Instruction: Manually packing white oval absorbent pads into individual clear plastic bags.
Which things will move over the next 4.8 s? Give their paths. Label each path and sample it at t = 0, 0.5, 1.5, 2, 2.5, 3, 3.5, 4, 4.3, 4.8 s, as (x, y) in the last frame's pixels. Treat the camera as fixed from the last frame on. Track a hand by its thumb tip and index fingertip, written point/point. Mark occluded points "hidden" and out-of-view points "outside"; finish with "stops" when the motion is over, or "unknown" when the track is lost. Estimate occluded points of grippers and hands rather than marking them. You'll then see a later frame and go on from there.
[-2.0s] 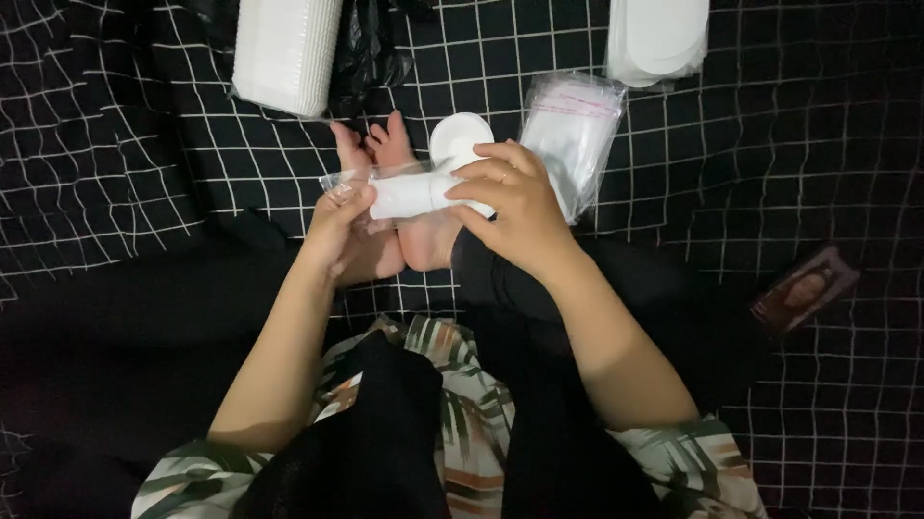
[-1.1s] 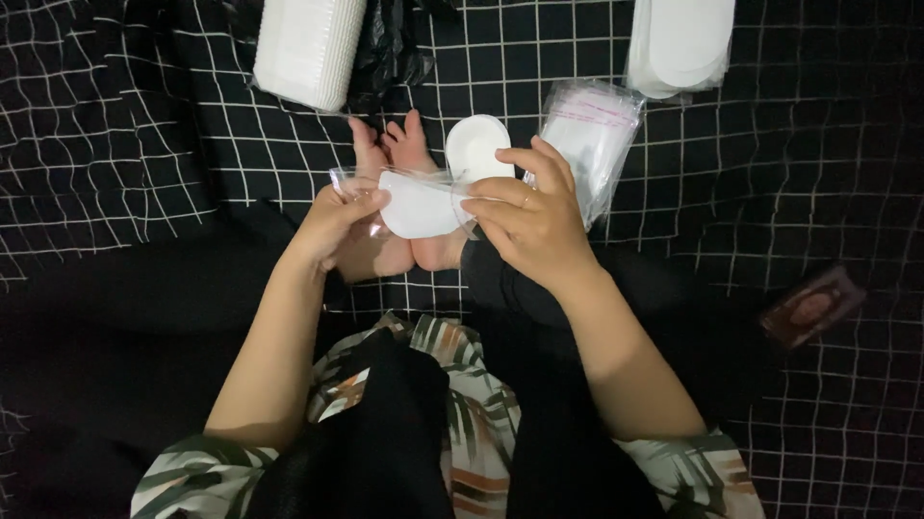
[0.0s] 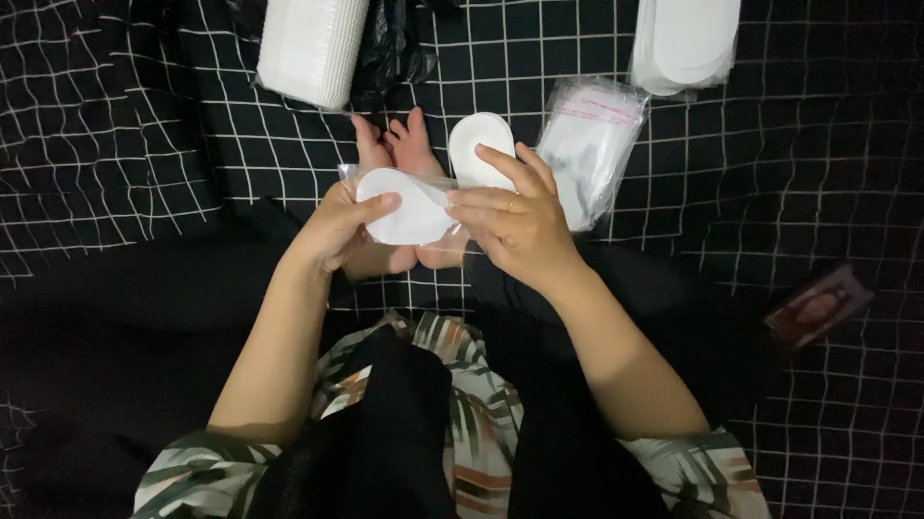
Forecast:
white oval pad: (409, 209) (432, 132) (432, 129) (436, 126) (434, 132) (442, 115) (417, 125) (457, 165) (457, 171) (458, 179)
clear plastic bag: (419, 212) (438, 139) (448, 146) (453, 144) (451, 150) (451, 126) (432, 137) (458, 174) (461, 184) (460, 191)
left hand: (395, 199)/(401, 187) (387, 157)/(372, 77) (474, 143)/(476, 79) (508, 171)/(525, 133) (531, 196)/(506, 106) (414, 129)/(389, 82) (397, 128)/(397, 101) (451, 170)/(462, 156) (445, 159)/(455, 138) (436, 140)/(454, 127)
right hand: (460, 210)/(448, 215) (494, 177)/(496, 161) (478, 184)/(488, 178) (487, 177)/(497, 174) (491, 183)/(496, 184) (480, 176)/(490, 161) (482, 178)/(491, 154) (485, 195)/(509, 134) (482, 200)/(485, 172) (479, 210)/(487, 190)

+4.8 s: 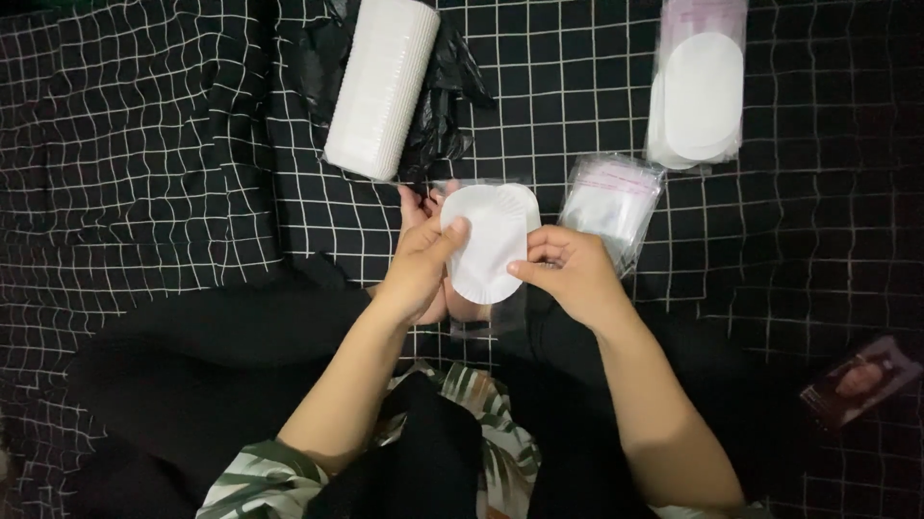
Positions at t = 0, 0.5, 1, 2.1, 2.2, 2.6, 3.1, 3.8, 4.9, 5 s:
white oval pad: (485, 244) (502, 248) (490, 257) (492, 257) (488, 265) (493, 277) (492, 237) (501, 203) (710, 89) (710, 89)
clear plastic bag: (487, 254) (502, 256) (488, 263) (485, 256) (480, 260) (483, 270) (483, 223) (490, 186) (706, 75) (706, 75)
left hand: (467, 211)/(483, 200) (487, 240)/(494, 231) (478, 238)/(480, 232) (448, 228)/(444, 203) (447, 223)/(440, 196) (459, 230)/(438, 182) (465, 220)/(463, 220) (444, 213)/(446, 190) (487, 238)/(492, 216) (495, 228)/(498, 202)
right hand: (503, 271)/(511, 254) (528, 237)/(533, 232) (517, 254)/(519, 231) (544, 253)/(539, 214) (544, 265)/(533, 237) (511, 268)/(511, 265) (512, 244)/(517, 245) (543, 231)/(550, 214) (763, 129)/(782, 128) (767, 130)/(786, 129)

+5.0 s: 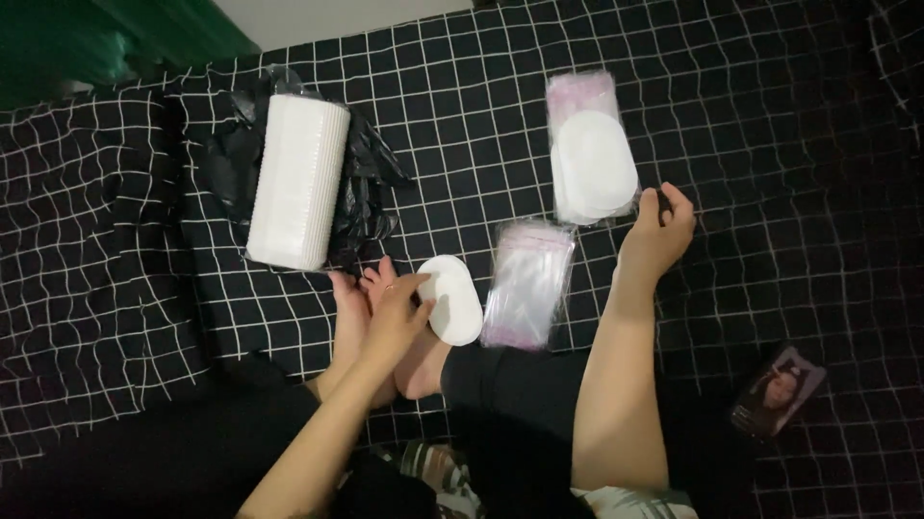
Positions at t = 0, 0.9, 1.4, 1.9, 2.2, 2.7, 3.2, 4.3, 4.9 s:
white oval pad: (450, 300) (450, 300) (450, 300) (450, 300) (450, 300) (447, 307) (449, 308) (474, 288) (418, 274)
left hand: (432, 302)/(431, 276) (435, 280)/(439, 261) (445, 291)/(439, 259) (456, 298)/(454, 273) (480, 303)/(455, 299) (476, 290)/(453, 293) (476, 287)/(454, 289) (429, 264)/(410, 267) (397, 293)/(371, 270)
right hand: (650, 190)/(666, 186) (554, 285)/(557, 265) (541, 284)/(541, 267) (555, 275)/(557, 258) (556, 274)/(557, 256) (550, 273)/(553, 257) (547, 273)/(548, 258) (499, 294)/(505, 268) (531, 290)/(563, 293)

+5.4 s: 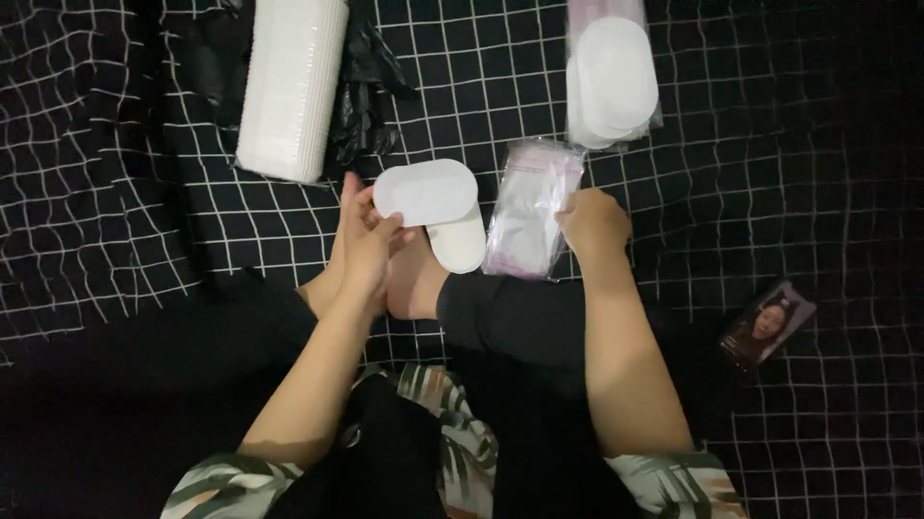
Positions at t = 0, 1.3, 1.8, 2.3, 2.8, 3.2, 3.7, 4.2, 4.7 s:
white oval pad: (424, 193) (440, 203) stops
clear plastic bag: (531, 209) (462, 250) (458, 251) (462, 249) (459, 242) (453, 247) (437, 204) (430, 203) (423, 209)
left hand: (399, 216)/(377, 188) (411, 277)/(404, 277) (439, 258)/(447, 249) (439, 258)/(438, 259) (438, 254)/(434, 253) (445, 258)/(447, 256) (413, 235)/(394, 181) (411, 221)/(409, 202) (394, 211)/(393, 215)
right hand: (560, 218)/(571, 212) (481, 244)/(479, 198) (485, 247)/(481, 232) (489, 240)/(486, 233) (486, 236)/(484, 231) (472, 266)/(460, 253) (512, 205)/(477, 202) stops

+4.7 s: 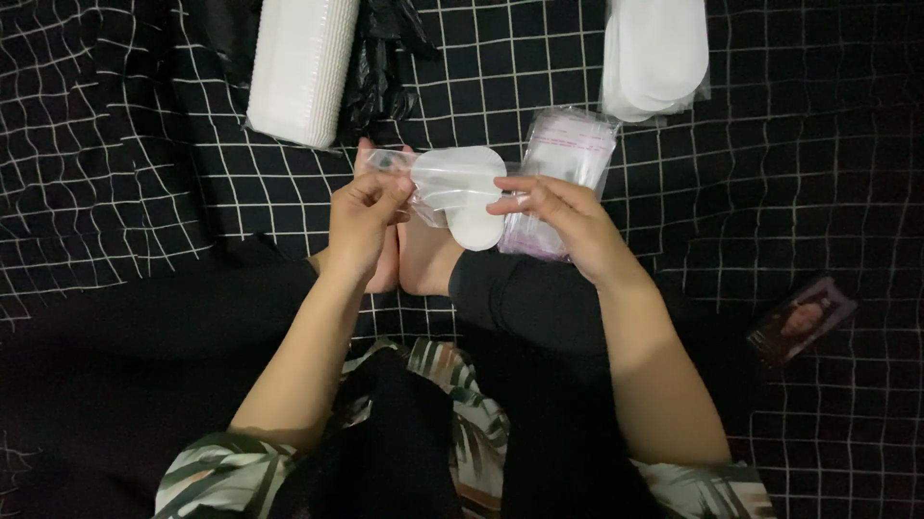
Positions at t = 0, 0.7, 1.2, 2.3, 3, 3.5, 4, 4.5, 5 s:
white oval pad: (459, 176) (459, 176) (459, 176) (470, 176) (485, 170) (483, 170) (481, 155) (496, 163) (499, 187)
clear plastic bag: (440, 186) (410, 161) (387, 152) (378, 157) (377, 159) (376, 159) (372, 153) (383, 158) (392, 178)
left hand: (409, 183)/(409, 186) (371, 155)/(385, 172) (350, 159)/(367, 174) (336, 166)/(350, 179) (337, 169)/(351, 179) (335, 168)/(348, 180) (330, 164)/(345, 177) (336, 164)/(348, 178) (344, 169)/(351, 182)
right hand: (532, 185)/(496, 179) (599, 144)/(552, 150) (488, 215)/(489, 184) (481, 204)/(477, 174) (507, 173)/(525, 146) (478, 202)/(493, 165) (484, 179)/(492, 173) (520, 189)/(526, 185) (512, 198)/(517, 200)

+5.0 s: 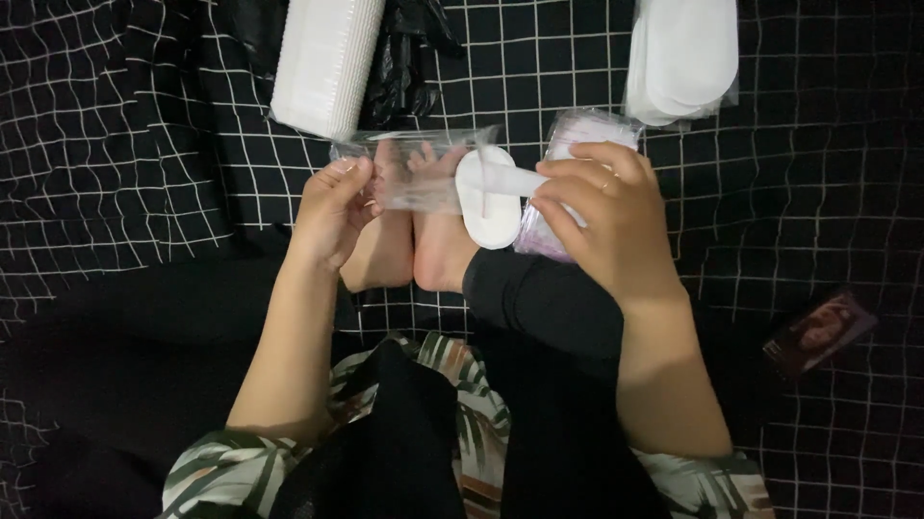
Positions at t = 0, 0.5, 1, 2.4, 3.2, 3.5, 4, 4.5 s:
white oval pad: (530, 185) (492, 195) (491, 183) (437, 210) (426, 205) (427, 202) (443, 213) (451, 241)
clear plastic bag: (414, 172) (431, 187) (425, 179) (454, 214) (451, 213) (447, 207) (451, 218) (463, 252)
left hand: (368, 161)/(374, 174) (395, 176)/(397, 184) (372, 166)/(381, 177) (423, 188)/(437, 188) (410, 193)/(422, 186) (414, 181)/(424, 180) (436, 209)/(430, 191) (443, 232)/(441, 220)
right hand: (537, 196)/(542, 198) (503, 211)/(511, 204) (523, 214)/(527, 195) (474, 229)/(469, 232) (478, 219)/(474, 221) (483, 214)/(482, 212) (493, 224)/(511, 164) (480, 245)/(479, 227)

